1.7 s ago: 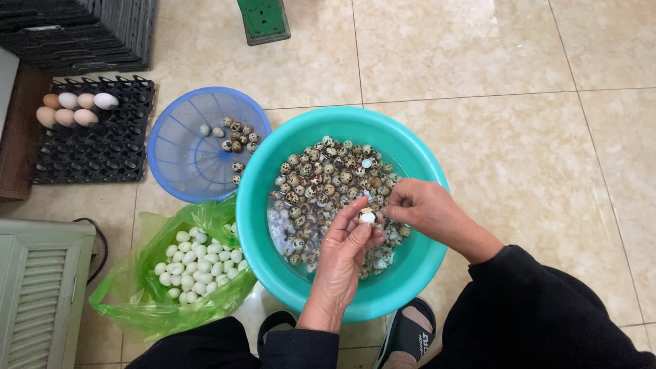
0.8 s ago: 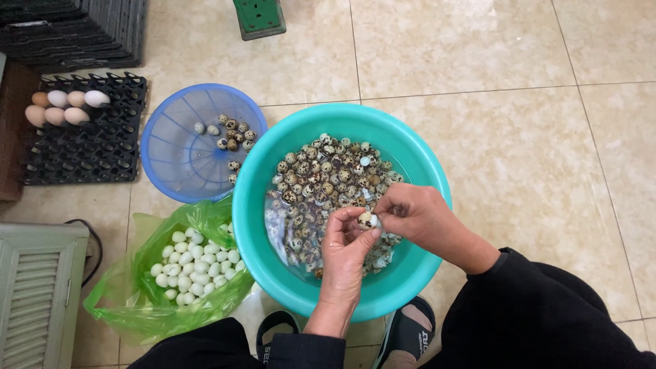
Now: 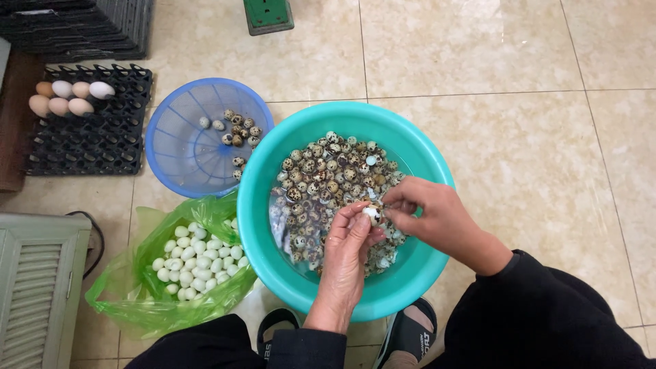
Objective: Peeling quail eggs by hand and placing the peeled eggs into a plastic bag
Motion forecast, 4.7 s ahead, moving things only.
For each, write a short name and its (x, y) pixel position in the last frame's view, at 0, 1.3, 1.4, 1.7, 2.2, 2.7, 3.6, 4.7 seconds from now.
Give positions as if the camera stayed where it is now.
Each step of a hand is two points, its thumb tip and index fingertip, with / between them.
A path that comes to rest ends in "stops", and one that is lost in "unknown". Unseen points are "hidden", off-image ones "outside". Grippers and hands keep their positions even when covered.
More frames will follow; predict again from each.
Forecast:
quail egg: (372, 214) (376, 218) (376, 218) (374, 219) (372, 215) (361, 223) (365, 218) (354, 215)
left hand: (366, 215)/(367, 205) (382, 224)/(377, 211) (379, 224)/(372, 204) (377, 226)/(373, 207) (378, 227)/(363, 203) (359, 229)/(347, 196) (377, 229)/(345, 188) (347, 218)/(350, 200)
right hand: (393, 216)/(386, 207) (401, 212)/(398, 208) (401, 209)/(397, 206) (400, 215)/(394, 209) (389, 218)/(383, 211) (386, 217)/(399, 220) (383, 220)/(378, 216) (407, 200)/(401, 198)

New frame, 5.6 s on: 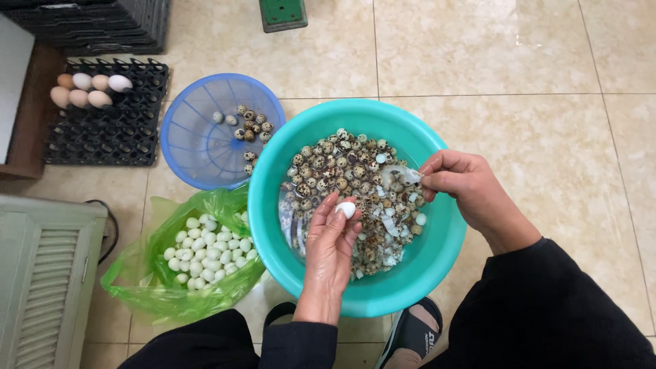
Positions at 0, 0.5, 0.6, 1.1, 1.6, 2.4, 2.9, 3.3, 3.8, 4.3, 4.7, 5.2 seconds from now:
quail egg: (345, 210) (254, 228) (215, 236) hidden hidden hidden hidden hidden hidden hidden hidden hidden
left hand: (339, 213)/(334, 195) (243, 229)/(252, 224) (204, 235)/(208, 234) (244, 220)/(227, 210) (323, 226)/(322, 215) (368, 222)/(367, 208) (359, 219)/(359, 207) (361, 220)/(357, 208) (363, 222)/(357, 208) (363, 223)/(359, 207) (359, 221)/(355, 203) (370, 224)/(346, 193)
right hand: (426, 181)/(422, 175) (390, 247)/(394, 243) (389, 246)/(398, 239) (412, 208)/(412, 209) (407, 218)/(410, 214) (378, 216)/(373, 205) (378, 211)/(373, 202) (375, 213)/(372, 207) (375, 212)/(380, 216) (379, 213)/(384, 216) (387, 215)/(386, 209) (381, 219)/(378, 216)

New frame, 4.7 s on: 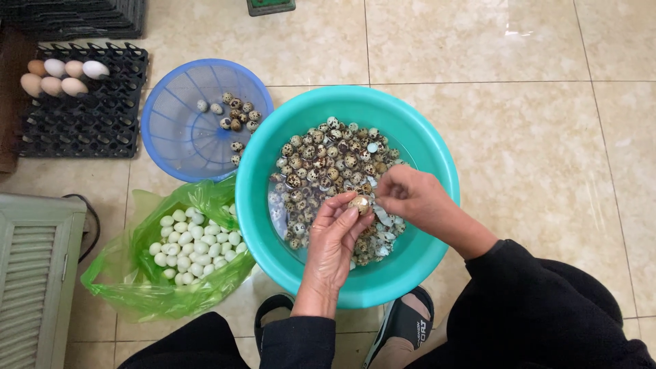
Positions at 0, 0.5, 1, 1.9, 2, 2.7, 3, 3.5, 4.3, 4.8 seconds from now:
left hand: (355, 210)/(350, 192) (366, 213)/(341, 183) (373, 217)/(351, 186) (356, 207)/(357, 193) (359, 208)/(358, 193) (359, 204)/(363, 191) (362, 206)/(367, 188) (370, 210)/(359, 196) (377, 212)/(361, 198) (374, 210)/(369, 195)

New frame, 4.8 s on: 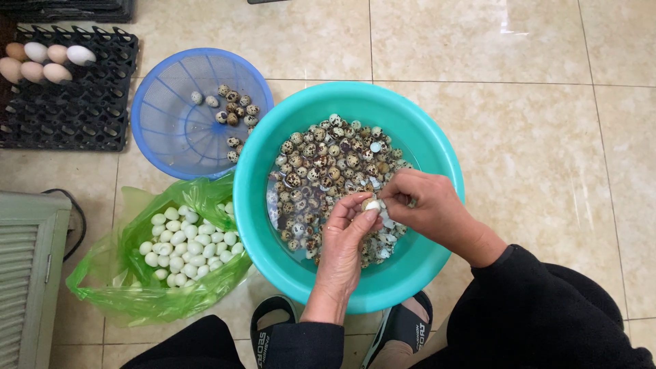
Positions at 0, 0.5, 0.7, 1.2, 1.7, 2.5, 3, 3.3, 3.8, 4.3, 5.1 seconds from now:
left hand: (375, 210)/(369, 195) (369, 211)/(365, 201) (371, 210)/(364, 201) (371, 208)/(366, 199) (378, 210)/(375, 191) (386, 223)/(373, 197) (389, 223)/(372, 205) (389, 222)/(372, 201) (381, 213)/(374, 197) (379, 215)/(368, 199) (388, 218)/(369, 203)

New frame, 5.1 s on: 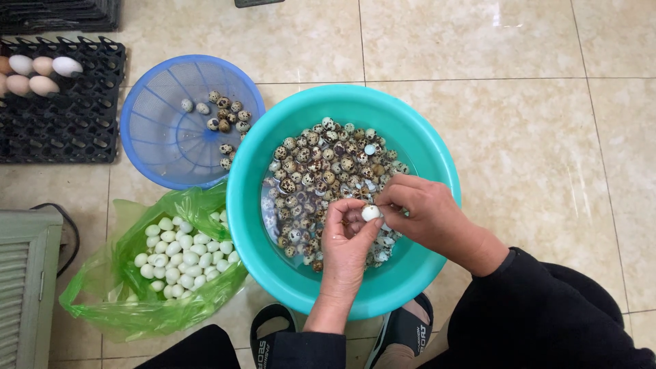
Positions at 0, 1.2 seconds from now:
left hand: (382, 220)/(363, 205) (392, 228)/(377, 207)
right hand: (383, 206)/(389, 212) (393, 217)/(392, 216)

